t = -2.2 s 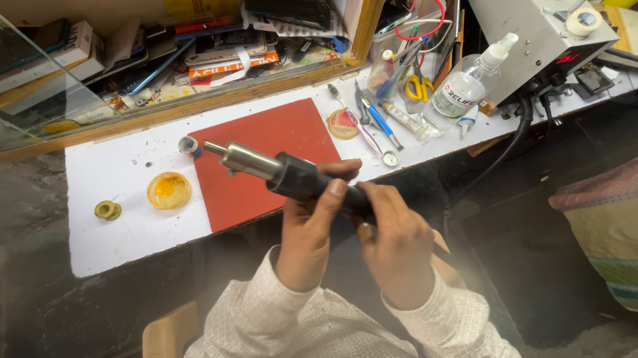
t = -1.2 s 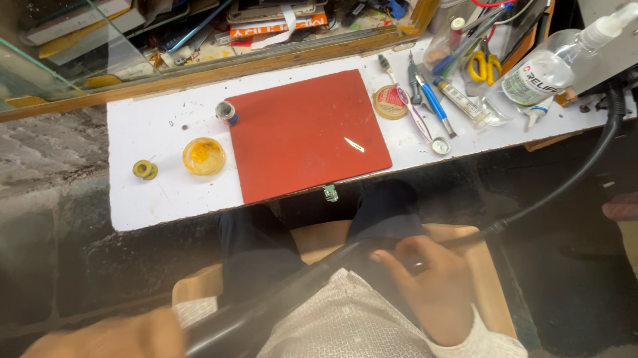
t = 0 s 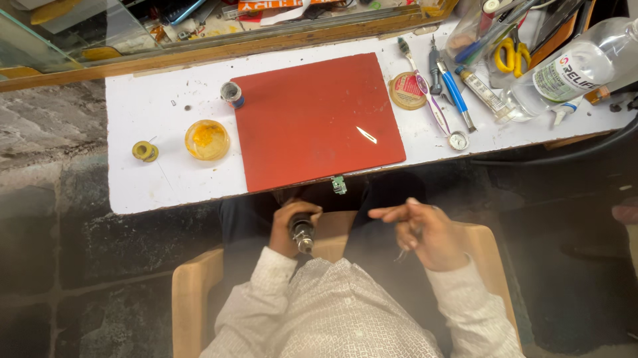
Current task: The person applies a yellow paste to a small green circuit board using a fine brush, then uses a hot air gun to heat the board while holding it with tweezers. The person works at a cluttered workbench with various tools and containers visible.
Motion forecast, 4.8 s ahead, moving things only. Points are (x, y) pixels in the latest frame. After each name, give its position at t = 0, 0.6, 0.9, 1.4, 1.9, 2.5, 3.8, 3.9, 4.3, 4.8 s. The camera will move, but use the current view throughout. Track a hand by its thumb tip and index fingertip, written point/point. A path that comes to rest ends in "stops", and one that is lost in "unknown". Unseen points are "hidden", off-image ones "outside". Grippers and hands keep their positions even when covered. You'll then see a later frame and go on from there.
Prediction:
black hot air gun with metal nozzle: (302, 232) (341, 205) (341, 202) (345, 201) (344, 201) (345, 198) stops
metal tweezers: (403, 254) (417, 180) (391, 183) (398, 187) (393, 192) (392, 185) (384, 183) stops
left hand: (322, 216)/(321, 209) (352, 212)/(333, 193) (354, 208)/(333, 192) (355, 209)/(336, 190) (355, 208)/(336, 189) (355, 208)/(336, 187) (355, 199)/(343, 184) stops
right hand: (413, 198)/(391, 219) (463, 156)/(427, 175) (388, 193)/(384, 181) (397, 198)/(392, 190) (391, 199)/(386, 187) (388, 191)/(385, 180) (378, 187)/(375, 179) stops

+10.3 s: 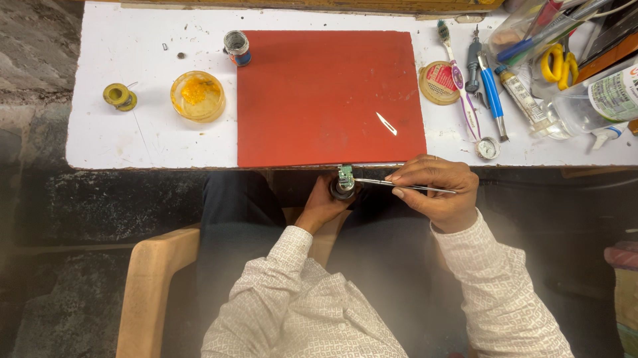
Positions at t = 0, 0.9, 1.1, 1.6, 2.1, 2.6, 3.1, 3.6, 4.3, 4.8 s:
right hand: (397, 191)/(397, 181) (395, 190)/(396, 182) (396, 191)/(395, 182) (394, 190)/(393, 182) (394, 191)/(394, 183) (402, 187)/(404, 176) (409, 186)/(413, 174) stops

